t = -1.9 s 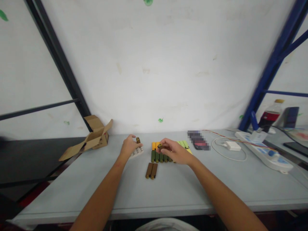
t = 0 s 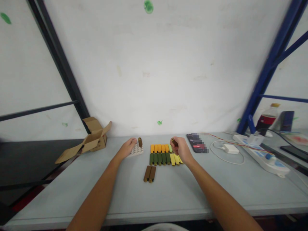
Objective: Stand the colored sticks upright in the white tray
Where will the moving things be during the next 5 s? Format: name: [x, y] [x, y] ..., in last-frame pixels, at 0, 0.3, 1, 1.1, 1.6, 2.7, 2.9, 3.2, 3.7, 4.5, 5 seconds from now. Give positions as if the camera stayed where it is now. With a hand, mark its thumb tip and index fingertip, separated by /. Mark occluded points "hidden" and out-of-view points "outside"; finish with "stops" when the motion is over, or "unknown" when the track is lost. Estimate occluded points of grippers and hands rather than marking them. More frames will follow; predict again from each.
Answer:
brown lighter: [175, 144] [173, 144] [173, 143] [172, 144] [160, 149] [139, 141] [140, 142] stops
brown lighter: [152, 174] [152, 174] [152, 174] [152, 174] [152, 174] [152, 174] [152, 174] [152, 174] [152, 178] [168, 140] [173, 144]
left hand: [137, 139]/[137, 141] [129, 136]/[132, 139] [131, 135]/[131, 136] [134, 134]/[135, 134] [161, 151]/[161, 147] [143, 144]/[139, 143] [144, 145]/[139, 144] [144, 146]/[140, 145] [133, 142]/[132, 142] [138, 146]/[137, 144] [137, 145]/[136, 145]
right hand: [173, 137]/[175, 147] [173, 140]/[174, 148] [173, 139]/[173, 148] [172, 140]/[170, 146] [159, 156]/[161, 145] [161, 159]/[155, 158] [160, 160]/[156, 162] [159, 168]/[152, 172] [155, 182]/[151, 179] [165, 141]/[161, 135] [172, 137]/[174, 146]

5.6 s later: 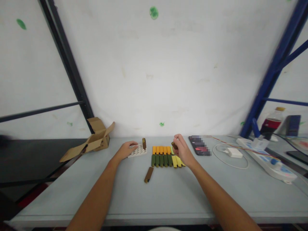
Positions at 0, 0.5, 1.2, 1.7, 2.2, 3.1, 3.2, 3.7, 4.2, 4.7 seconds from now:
brown lighter: [175, 146] [174, 146] [174, 148] [173, 148] [173, 148] [162, 152] [161, 151] [140, 142] [142, 145] [144, 145]
brown lighter: [149, 175] [149, 175] [149, 175] [149, 175] [149, 175] [149, 175] [149, 175] [149, 175] [149, 175] [147, 182]
left hand: [139, 146]/[138, 145] [139, 146]/[138, 145] [139, 146]/[138, 146] [139, 146]/[138, 145] [139, 146]/[138, 145] [162, 154]/[164, 149] [160, 150]/[160, 148] [144, 144]/[142, 143] [146, 147]/[143, 145] [147, 148]/[143, 142]
right hand: [173, 139]/[175, 141] [174, 140]/[174, 142] [173, 143]/[174, 142] [173, 144]/[173, 142] [174, 144]/[173, 142] [162, 157]/[162, 147] [162, 156]/[163, 144] [161, 168]/[155, 168] [158, 175]/[149, 176] [148, 184]/[146, 180]

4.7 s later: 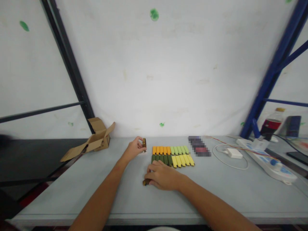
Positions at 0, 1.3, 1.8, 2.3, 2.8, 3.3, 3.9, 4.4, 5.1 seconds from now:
brown lighter: [147, 182] [173, 147] [173, 148] [170, 150] [168, 151] [165, 151] [144, 144] [143, 146] [145, 150]
left hand: [148, 149]/[144, 142] [134, 139]/[135, 143] [133, 139]/[134, 143] [134, 139]/[135, 144] [135, 139]/[135, 143] [145, 141]/[145, 141] [147, 144]/[147, 143] [146, 150]/[144, 148] [140, 139]/[139, 140]
right hand: [149, 184]/[146, 180] [173, 141]/[173, 152] [172, 147]/[172, 153] [171, 145]/[171, 155] [166, 151]/[165, 144] [167, 155]/[165, 145] [170, 145]/[173, 136] [189, 134]/[189, 132] [194, 165]/[195, 164]

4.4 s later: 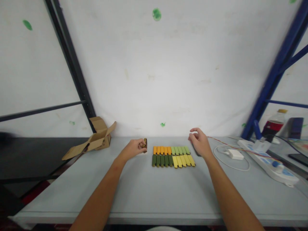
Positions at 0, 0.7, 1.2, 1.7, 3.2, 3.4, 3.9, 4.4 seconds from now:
yellow lighter: [192, 160] [192, 160] [193, 160] [183, 142] [179, 146] [180, 146] [176, 147] [173, 145]
left hand: [147, 149]/[145, 148] [141, 138]/[140, 139] [138, 138]/[137, 142] [138, 139]/[138, 143] [139, 139]/[139, 144] [139, 139]/[139, 144] [140, 140]/[139, 145] [167, 150]/[167, 140]
right hand: [190, 134]/[190, 132] [195, 165]/[196, 165] [194, 161]/[190, 150] [180, 145]/[180, 143] [179, 141]/[178, 146] [180, 140]/[178, 145] [176, 141]/[177, 139] [170, 146]/[175, 140]

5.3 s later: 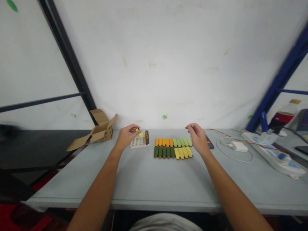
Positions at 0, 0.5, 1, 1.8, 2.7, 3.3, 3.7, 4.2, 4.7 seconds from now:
yellow lighter: [190, 152] [190, 152] [190, 152] [190, 152] [191, 154] [184, 134] [184, 136] stops
left hand: [141, 130]/[140, 128] [144, 133]/[144, 131] [144, 133]/[145, 131] [142, 136]/[143, 129] [142, 136]/[142, 134] stops
right hand: [189, 127]/[188, 130] [186, 131]/[187, 130] [192, 136]/[187, 134] [193, 154]/[188, 152] [192, 156]/[189, 154] [184, 131]/[184, 139] [184, 132]/[185, 141] [183, 134]/[186, 142] [185, 134]/[187, 142]

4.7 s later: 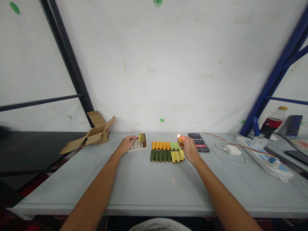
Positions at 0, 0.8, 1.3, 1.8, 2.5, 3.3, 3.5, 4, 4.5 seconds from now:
yellow lighter: [180, 141] [172, 144] [142, 132] [138, 137] [140, 137] [140, 138] stops
left hand: [137, 137]/[139, 139] [153, 140]/[154, 136] [144, 133]/[143, 133] [141, 138]/[139, 138] [142, 139]/[139, 133] [141, 140]/[140, 137] [140, 141]/[140, 135] [131, 137]/[132, 132] [129, 138]/[131, 133]
right hand: [182, 138]/[183, 146] [171, 149]/[172, 141] [170, 145]/[170, 138] [179, 146]/[178, 147] [180, 146]/[180, 147] [186, 151]/[181, 150] [190, 158]/[180, 158] [189, 166]/[181, 158] [182, 152]/[182, 154]

